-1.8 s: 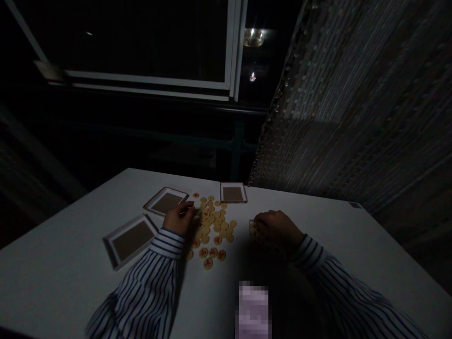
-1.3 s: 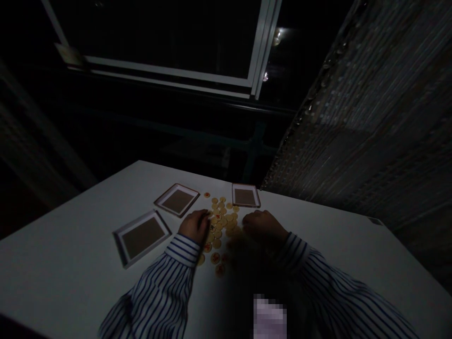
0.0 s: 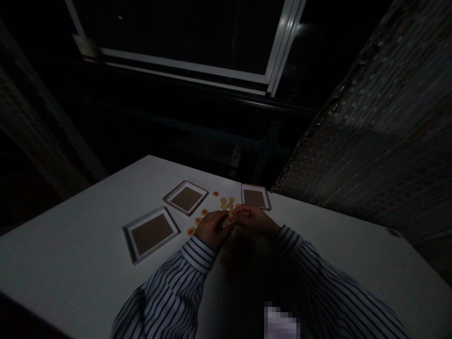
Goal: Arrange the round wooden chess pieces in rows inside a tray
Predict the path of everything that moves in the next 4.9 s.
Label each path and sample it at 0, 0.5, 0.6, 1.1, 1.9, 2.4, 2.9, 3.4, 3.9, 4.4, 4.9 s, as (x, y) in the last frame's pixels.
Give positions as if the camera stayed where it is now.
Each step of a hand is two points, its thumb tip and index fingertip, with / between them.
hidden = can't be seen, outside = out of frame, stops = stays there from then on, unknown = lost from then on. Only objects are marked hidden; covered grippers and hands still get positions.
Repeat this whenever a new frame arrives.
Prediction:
round wooden chess piece with red character: (230, 217) (232, 219) (232, 219) (235, 217) (256, 221) hidden hidden hidden hidden hidden hidden
round wooden chess piece with red character: hidden hidden hidden hidden (228, 217) (222, 212) (218, 207) (213, 203) stops
left hand: (230, 226)/(229, 213) (233, 225)/(232, 214) (234, 223)/(231, 215) (230, 219)/(230, 217) (222, 218)/(222, 214) (229, 218)/(229, 214) (222, 207)/(220, 206) (216, 204)/(216, 203) (228, 216)/(229, 209) (230, 219)/(232, 212) (240, 221)/(237, 210)
right hand: (233, 218)/(233, 216) (234, 217)/(234, 214) (235, 216)/(233, 213) (238, 221)/(234, 215) (254, 221)/(258, 222) (255, 220)/(256, 215) (256, 220)/(255, 213) (255, 227)/(253, 221) (240, 221)/(242, 216) (238, 221)/(239, 215) (242, 214)/(240, 214)

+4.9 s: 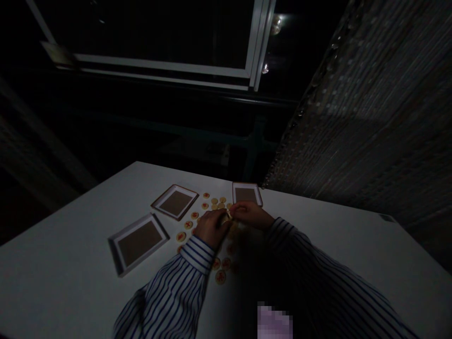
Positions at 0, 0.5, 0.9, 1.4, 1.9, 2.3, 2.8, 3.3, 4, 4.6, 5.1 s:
round wooden chess piece with black character: (229, 214) (230, 215) (233, 217) (235, 217) (233, 218) (236, 216) (246, 224) (266, 233) (281, 236) hidden hidden
left hand: (229, 221)/(227, 211) (231, 221)/(230, 212) (233, 222)/(233, 213) (236, 222)/(234, 215) (234, 220)/(231, 214) (236, 219)/(233, 212) (248, 229)/(244, 221) (267, 235)/(263, 228) (279, 239)/(277, 233) (279, 246)/(274, 239) (276, 244)/(274, 239)
right hand: (231, 214)/(229, 214) (232, 214)/(230, 214) (236, 215)/(234, 214) (238, 215)/(236, 214) (244, 213)/(240, 211) (245, 216)/(241, 214) (250, 224)/(245, 220) (273, 231)/(265, 228) (287, 235)/(280, 231) (284, 241)/(276, 237) (286, 244)/(276, 239)

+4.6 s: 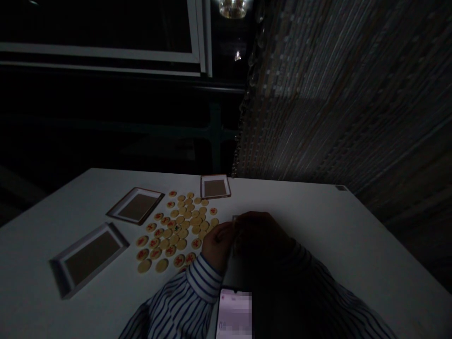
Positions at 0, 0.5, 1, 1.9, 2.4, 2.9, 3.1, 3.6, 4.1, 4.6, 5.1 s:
left hand: (237, 232)/(234, 225) (235, 230)/(235, 226) (235, 231)/(235, 228) (229, 227)/(227, 225) stops

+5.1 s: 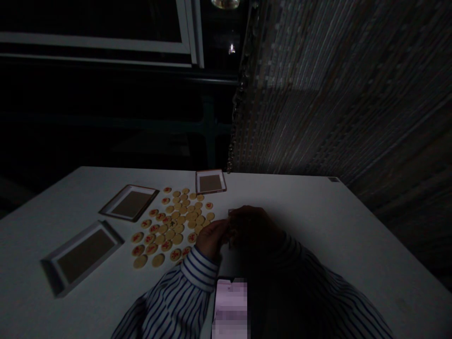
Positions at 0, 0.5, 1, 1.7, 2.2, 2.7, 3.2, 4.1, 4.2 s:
round wooden chess piece with black character: hidden (230, 217) (242, 206) hidden hidden hidden hidden hidden hidden
left hand: (227, 222)/(230, 223) (224, 220)/(227, 220) (228, 224)/(227, 222) (231, 228)/(232, 224) stops
right hand: (235, 222)/(230, 216) (231, 226)/(229, 214) (243, 213)/(240, 203) (245, 221)/(247, 216) (244, 223)/(248, 219) stops

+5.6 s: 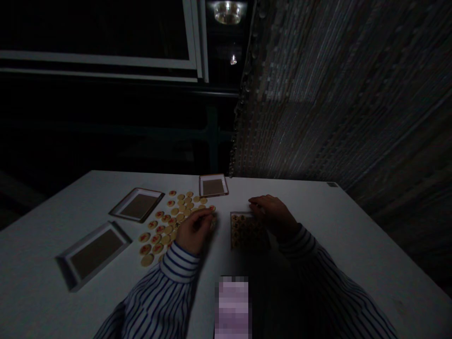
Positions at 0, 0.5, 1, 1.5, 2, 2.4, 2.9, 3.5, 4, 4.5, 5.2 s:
round wooden chess piece with red character: hidden hidden hidden hidden (188, 214) (187, 216) (188, 216) (214, 205) (219, 211) (219, 211) hidden
left hand: (211, 216)/(211, 212) (182, 214)/(183, 210) (182, 221)/(188, 214) (181, 222)/(187, 213) (188, 221)/(186, 211) (189, 220)/(188, 213) (188, 219)/(189, 214) (189, 221)/(190, 215) (197, 225)/(200, 216) (203, 227)/(208, 221) (193, 210)/(198, 211)
right hand: (252, 206)/(249, 202) (227, 212)/(227, 210) (195, 222)/(199, 215) (195, 219)/(197, 214) (188, 214)/(191, 213) (185, 215)/(189, 216) (189, 216)/(187, 212) (214, 208)/(213, 203) (218, 213)/(219, 209) (217, 211)/(219, 205) (204, 213)/(201, 207)

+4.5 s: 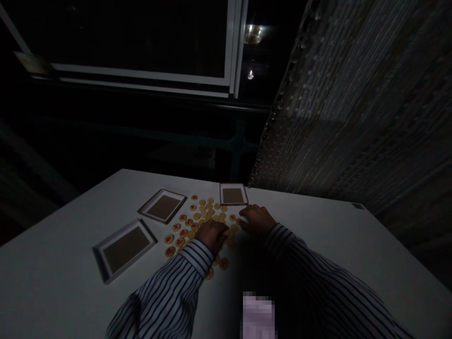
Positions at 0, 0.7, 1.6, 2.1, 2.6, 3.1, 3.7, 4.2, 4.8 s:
round wooden chess piece with black character: hidden (221, 221) (234, 214) (239, 212) hidden hidden hidden hidden hidden
left hand: (225, 235)/(230, 230) (220, 217)/(222, 218) (209, 211)/(210, 212) (199, 216)/(200, 214) (197, 215)/(199, 214) (193, 213)/(195, 211) (203, 213)/(204, 210) (206, 214)/(208, 211) (210, 214)/(210, 210)
right hand: (240, 221)/(240, 215) (230, 222)/(226, 216) (235, 218)/(232, 210) (239, 212)/(241, 214) (236, 206)/(236, 205) (231, 200)/(233, 202) (228, 208)/(223, 206) (225, 209)/(223, 207) (215, 209)/(214, 210)

